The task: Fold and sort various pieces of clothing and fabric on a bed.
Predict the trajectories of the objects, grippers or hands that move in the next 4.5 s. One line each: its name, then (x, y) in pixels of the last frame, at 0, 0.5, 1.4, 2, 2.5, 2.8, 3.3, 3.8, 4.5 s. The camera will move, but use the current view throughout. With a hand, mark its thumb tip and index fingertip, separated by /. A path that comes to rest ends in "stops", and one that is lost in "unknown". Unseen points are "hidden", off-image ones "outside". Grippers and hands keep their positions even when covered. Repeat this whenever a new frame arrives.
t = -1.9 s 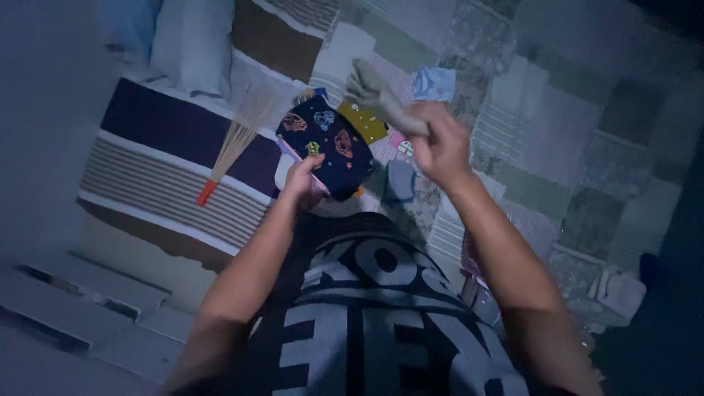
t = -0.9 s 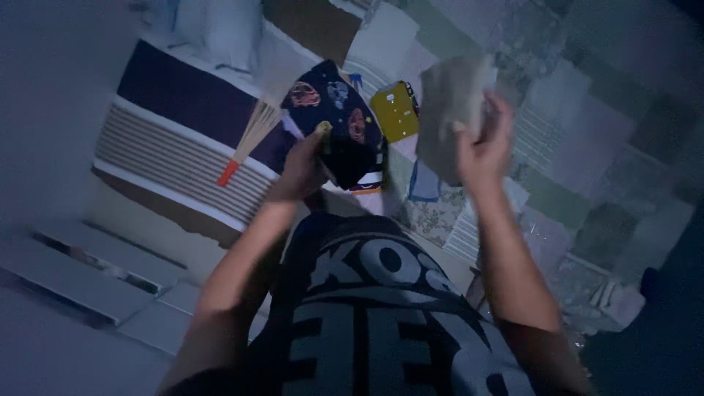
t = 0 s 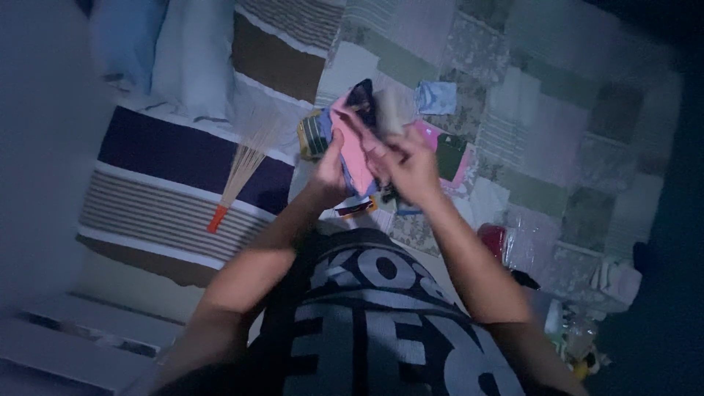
navy patterned garment: (362, 101) (326, 123) (325, 135) (304, 121) (296, 135) (287, 144) (268, 182) (277, 191) (312, 140)
beige folded garment: (394, 110) (376, 135) (364, 147) (328, 92) (334, 131) (359, 154) (349, 134) (308, 117) (308, 117)
light pink folded garment: (352, 148) (335, 151) (305, 157) (298, 122) (293, 96) hidden hidden hidden (333, 126)
left hand: (336, 141)/(362, 144) (349, 154)/(371, 154) (330, 175)/(364, 190) (290, 141)/(313, 143) (283, 140)/(308, 133) (271, 151)/(291, 146) (253, 189)/(266, 185) (268, 200)/(272, 199) (301, 140)/(303, 144)
right hand: (382, 154)/(386, 140) (377, 217)/(369, 171) (352, 199)/(378, 138) (361, 134)/(348, 131) (331, 163)/(336, 136) (368, 138)/(368, 133) (352, 128)/(351, 120) (337, 121)/(338, 119) (326, 141)/(328, 136)

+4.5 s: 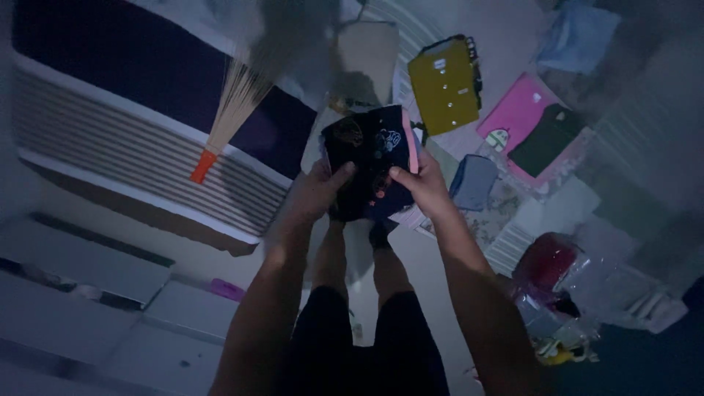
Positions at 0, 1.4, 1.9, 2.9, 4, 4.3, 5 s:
navy patterned garment: (368, 157) outside outside (570, 372) (584, 389) outside outside
light pink folded garment: (409, 141) (463, 101) (480, 113) (476, 162) (479, 161) (506, 174) (586, 220)
small blue folded garment: hidden (599, 387) outside (598, 387) (570, 361) (587, 389) (460, 356)
left hand: (351, 163)/(351, 154) outside/(585, 381) outside outside/(584, 374) (537, 388)/(564, 345) outside/(576, 379) (421, 363)/(460, 325)
right hand: (391, 168)/(394, 152) outside outside (632, 385)/(577, 331) outside/(584, 348) outside/(608, 363) outside

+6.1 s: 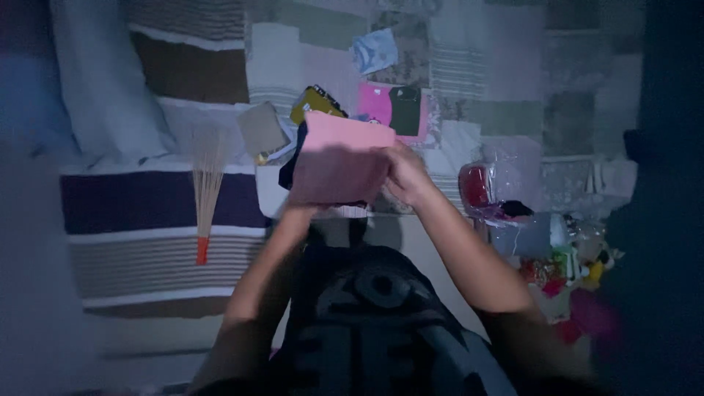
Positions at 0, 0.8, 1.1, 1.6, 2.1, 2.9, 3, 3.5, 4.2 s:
navy patterned garment: (293, 163) (303, 197) (303, 199) (309, 165) (260, 179) (288, 160) (291, 150) (288, 116) (288, 116)
light pink folded garment: (341, 160) (398, 124) (356, 118) stops
small blue folded garment: hidden hidden (319, 169) hidden hidden (240, 233) (233, 228) (228, 214) (273, 168)
left hand: (275, 206)/(296, 199) (287, 188)/(302, 186) (286, 185)/(304, 178) (276, 179)/(292, 170) (226, 216)/(242, 203) (211, 231)/(222, 224) (201, 223)/(211, 213) (195, 205)/(207, 197) (215, 185)/(216, 164)
right hand: (377, 151)/(373, 146) (415, 104)/(408, 96) (395, 132)/(387, 132) (349, 148)/(349, 145) (280, 163)/(277, 159) (282, 152)/(280, 152) (286, 140)/(284, 140) (331, 152)/(326, 156) (273, 165)/(271, 152)

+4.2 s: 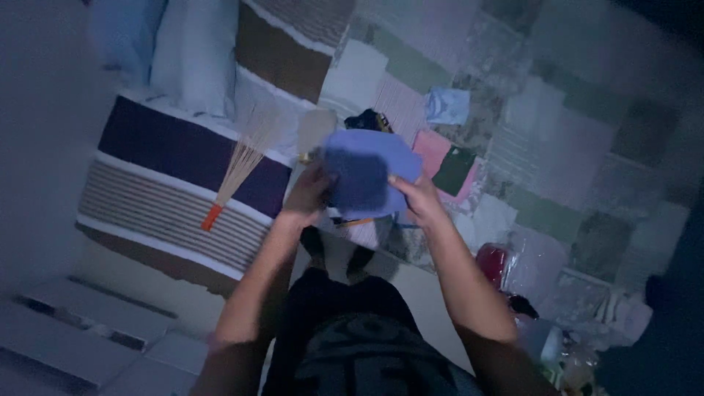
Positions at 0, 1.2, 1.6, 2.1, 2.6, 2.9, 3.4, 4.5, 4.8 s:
small blue folded garment: (370, 172) (406, 202) (427, 200) (451, 125) stops
left hand: (330, 175)/(332, 152) (365, 221)/(399, 218) (353, 208)/(369, 216) (342, 189)/(354, 192) (330, 206)/(341, 206) (323, 212)/(336, 209) (321, 305)/(332, 286) (557, 374)/(547, 344) (483, 337)/(477, 310)
right hand: (390, 178)/(388, 163) (467, 229)/(448, 220) (447, 207)/(446, 209) (459, 157)/(454, 155) (409, 208)/(408, 210) (446, 202)/(445, 201) (432, 302)/(425, 290) (623, 374)/(609, 348) (585, 337)/(572, 312)

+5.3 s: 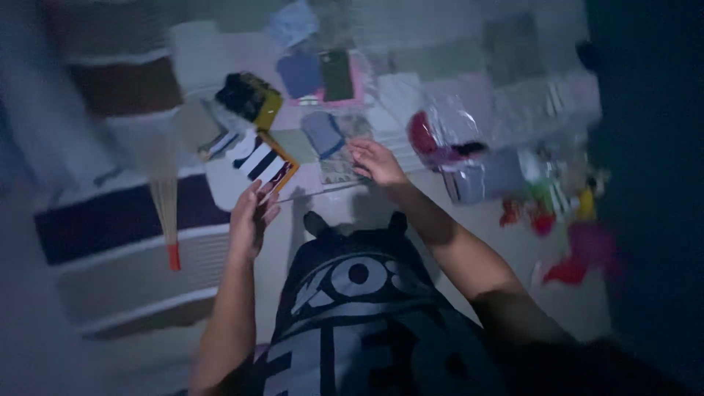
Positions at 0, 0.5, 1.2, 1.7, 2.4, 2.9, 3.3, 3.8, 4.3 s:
clear plastic bag: (451, 130) (451, 130) (451, 130) (453, 136) (445, 141) (440, 155) (451, 182) stops
stack of red and white printed clothes: (422, 132) (422, 132) (422, 132) (446, 141) (472, 127) (479, 129) (505, 111) (453, 102) (365, 181)
periwinkle blue folded shorts: hidden hidden hidden hidden hidden hidden hidden (531, 45) (417, 154)
left hand: (251, 191)/(261, 180) (391, 120)/(395, 119) (438, 131)/(429, 133) (458, 117)/(449, 123) (452, 125)/(451, 125) (441, 135)/(440, 136) (489, 98)/(476, 90) (469, 79)/(479, 59) (372, 195)/(382, 140)
right hand: (361, 152)/(355, 141) (501, 189)/(489, 169) (528, 150)/(527, 146) (488, 130)/(485, 128) (473, 118)/(481, 104) (496, 114)/(499, 112) (528, 94)/(538, 83) (569, 90)/(572, 30) (452, 150)/(442, 114)

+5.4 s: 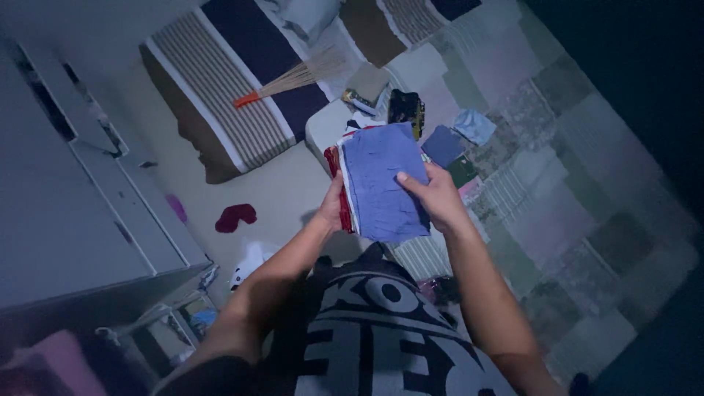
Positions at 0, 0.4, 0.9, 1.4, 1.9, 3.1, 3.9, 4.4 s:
stack of red and white printed clothes: (343, 187) (378, 172) (368, 198) (348, 157) (359, 118) (376, 134) (309, 77) (305, 78)
periwinkle blue folded shorts: (386, 181) (478, 142) (396, 160) (393, 123) (443, 121) (534, 159) (352, 59) (405, 100)
left hand: (338, 170)/(370, 170) (337, 169)/(370, 160) (350, 157)/(385, 156) (346, 124)/(376, 131) (332, 96)/(364, 106) (342, 117)/(370, 118) (296, 65)/(312, 74) (280, 55)/(303, 66)
right hand: (399, 178)/(398, 167) (476, 145)/(469, 138) (401, 261)/(386, 230) (367, 148)/(389, 112) (476, 133)/(465, 121) (563, 173)/(541, 150) (370, 72)/(368, 62) (408, 97)/(411, 95)

